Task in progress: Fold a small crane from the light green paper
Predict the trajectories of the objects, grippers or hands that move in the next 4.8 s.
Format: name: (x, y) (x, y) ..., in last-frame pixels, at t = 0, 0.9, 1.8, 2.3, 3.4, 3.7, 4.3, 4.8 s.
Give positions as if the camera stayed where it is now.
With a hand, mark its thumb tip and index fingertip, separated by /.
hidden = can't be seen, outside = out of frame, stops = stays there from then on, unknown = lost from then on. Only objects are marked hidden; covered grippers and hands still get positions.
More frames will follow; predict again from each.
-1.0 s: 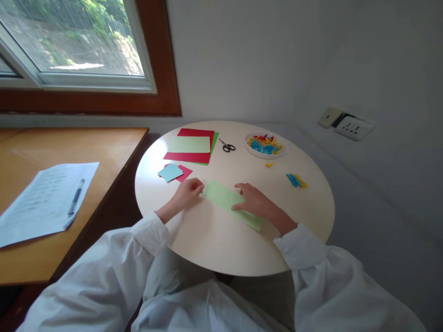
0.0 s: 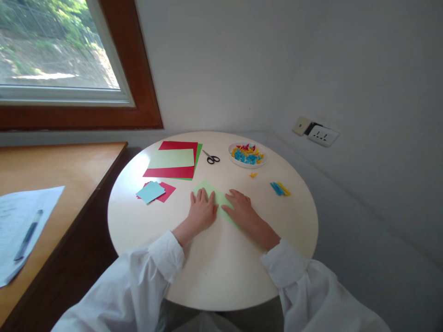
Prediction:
light green paper sheet: (219, 202) (221, 201) (217, 206) (219, 197) (214, 209) (219, 211) (220, 216) (221, 217)
left hand: (216, 204)/(213, 192) (220, 200)/(220, 186) (227, 190)/(218, 178) (212, 184)/(215, 180) (198, 193)/(202, 176) (203, 197)/(213, 191) (208, 195)/(213, 185) (213, 193)/(214, 183)
right hand: (224, 206)/(224, 198) (226, 192)/(226, 195) (217, 197)/(223, 203) (225, 189)/(233, 200) (227, 197)/(228, 199) (229, 191)/(234, 197) (228, 182)/(231, 188) (228, 182)/(230, 188)

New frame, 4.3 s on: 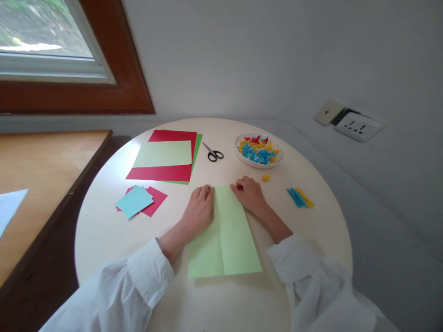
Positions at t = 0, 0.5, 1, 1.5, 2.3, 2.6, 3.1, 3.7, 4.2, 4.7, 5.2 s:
light green paper sheet: (222, 229) (223, 231) (223, 230) (223, 230) (223, 229) (223, 228) (222, 227) (222, 224) (222, 221) (222, 219) (221, 216)
left hand: (208, 203)/(214, 189) (214, 201)/(216, 187) (214, 201)/(216, 186) (214, 200)/(215, 186) (214, 204)/(214, 188) (214, 203)/(213, 187) (214, 206)/(213, 189) (213, 204)/(211, 190) (214, 210)/(213, 193) (214, 208)/(212, 193) (215, 216)/(213, 197)
right hand: (233, 185)/(236, 193) (234, 186)/(235, 193) (234, 186)/(234, 191) (234, 187)/(235, 192) (234, 188)/(237, 196) (233, 188)/(240, 198) (236, 193)/(240, 201) (234, 195)/(239, 206) (237, 198)/(240, 207) (235, 199)/(240, 209) (236, 203)/(241, 212)

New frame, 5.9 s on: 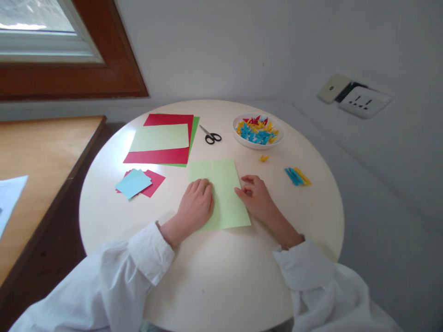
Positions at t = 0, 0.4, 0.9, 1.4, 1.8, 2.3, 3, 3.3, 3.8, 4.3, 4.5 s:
light green paper sheet: (219, 194) (219, 194) (221, 193) (222, 193) (223, 193) (225, 193) (228, 192) (230, 192) (234, 190) (230, 188) (231, 188)
right hand: (236, 190)/(242, 200) (236, 191)/(241, 200) (237, 190)/(240, 201) (236, 189)/(240, 199) (236, 197)/(241, 209) (240, 195)/(243, 208) (240, 206)/(247, 219) (239, 209)/(248, 222) (246, 201)/(250, 215) (251, 200)/(245, 198) (237, 211)/(235, 195)

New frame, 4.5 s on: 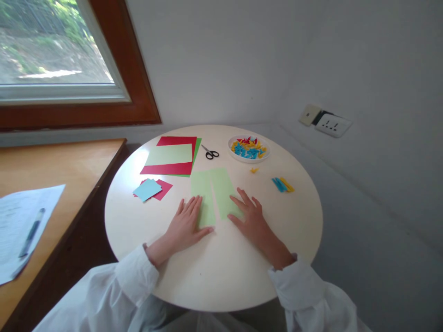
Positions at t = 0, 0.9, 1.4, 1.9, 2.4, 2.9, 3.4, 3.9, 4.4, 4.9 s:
light green paper sheet: (226, 193) (231, 196) (232, 195) (229, 196) (226, 197) (218, 195) (212, 206) (210, 205) (211, 204) (222, 207)
light green paper strip: (203, 198) (185, 163) (178, 152) (178, 157) (176, 161) stops
left hand: (212, 228)/(204, 198) (171, 163)/(175, 150) (167, 145)/(171, 140) (180, 163)/(178, 158) (213, 213)/(224, 193) (221, 207)/(226, 204) (215, 225)/(221, 215) (221, 223)/(221, 225) (221, 217)/(219, 224) (208, 229)/(215, 231)
right hand: (231, 213)/(229, 199) (237, 214)/(233, 204) (237, 215)/(233, 203) (237, 213)/(232, 204) (233, 216)/(229, 206) (232, 224)/(229, 206) (242, 224)/(236, 225) (240, 223)/(237, 226) (239, 222)/(239, 224) (234, 233)/(230, 236)

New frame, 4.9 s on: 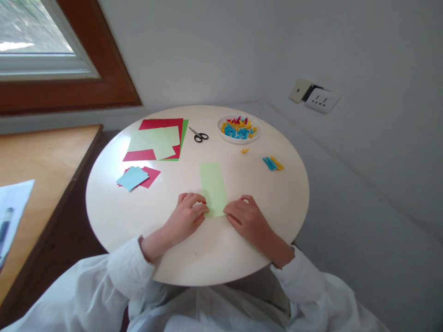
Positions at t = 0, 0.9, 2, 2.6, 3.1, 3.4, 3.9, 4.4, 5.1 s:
left hand: (200, 212)/(208, 214) (182, 221)/(190, 217) (181, 225)/(189, 212) (189, 235)/(196, 220) (205, 247)/(206, 220) stops
right hand: (227, 213)/(223, 216) (205, 215)/(206, 223) (203, 200)/(203, 206) (203, 200)/(203, 205) (203, 200)/(203, 204) (203, 199)/(204, 204) (203, 199)/(204, 204) (203, 199)/(203, 203) (207, 198)/(204, 198)

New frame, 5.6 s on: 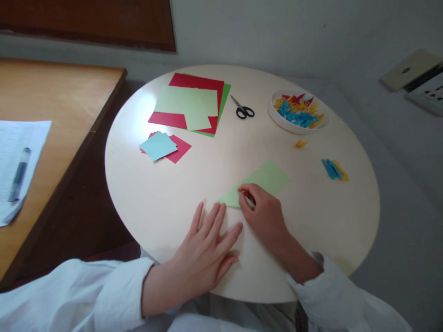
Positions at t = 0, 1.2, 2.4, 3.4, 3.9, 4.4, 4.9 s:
left hand: (236, 256)/(241, 224) (238, 255)/(233, 216) (245, 237)/(236, 205) (246, 228)/(243, 205) (237, 226)/(231, 207) (218, 224)/(212, 205) (241, 239)/(240, 206)
right hand: (243, 194)/(238, 193) (243, 193)/(238, 194) (242, 193)/(237, 195) (257, 208)/(246, 205) (255, 216)/(241, 210) stops

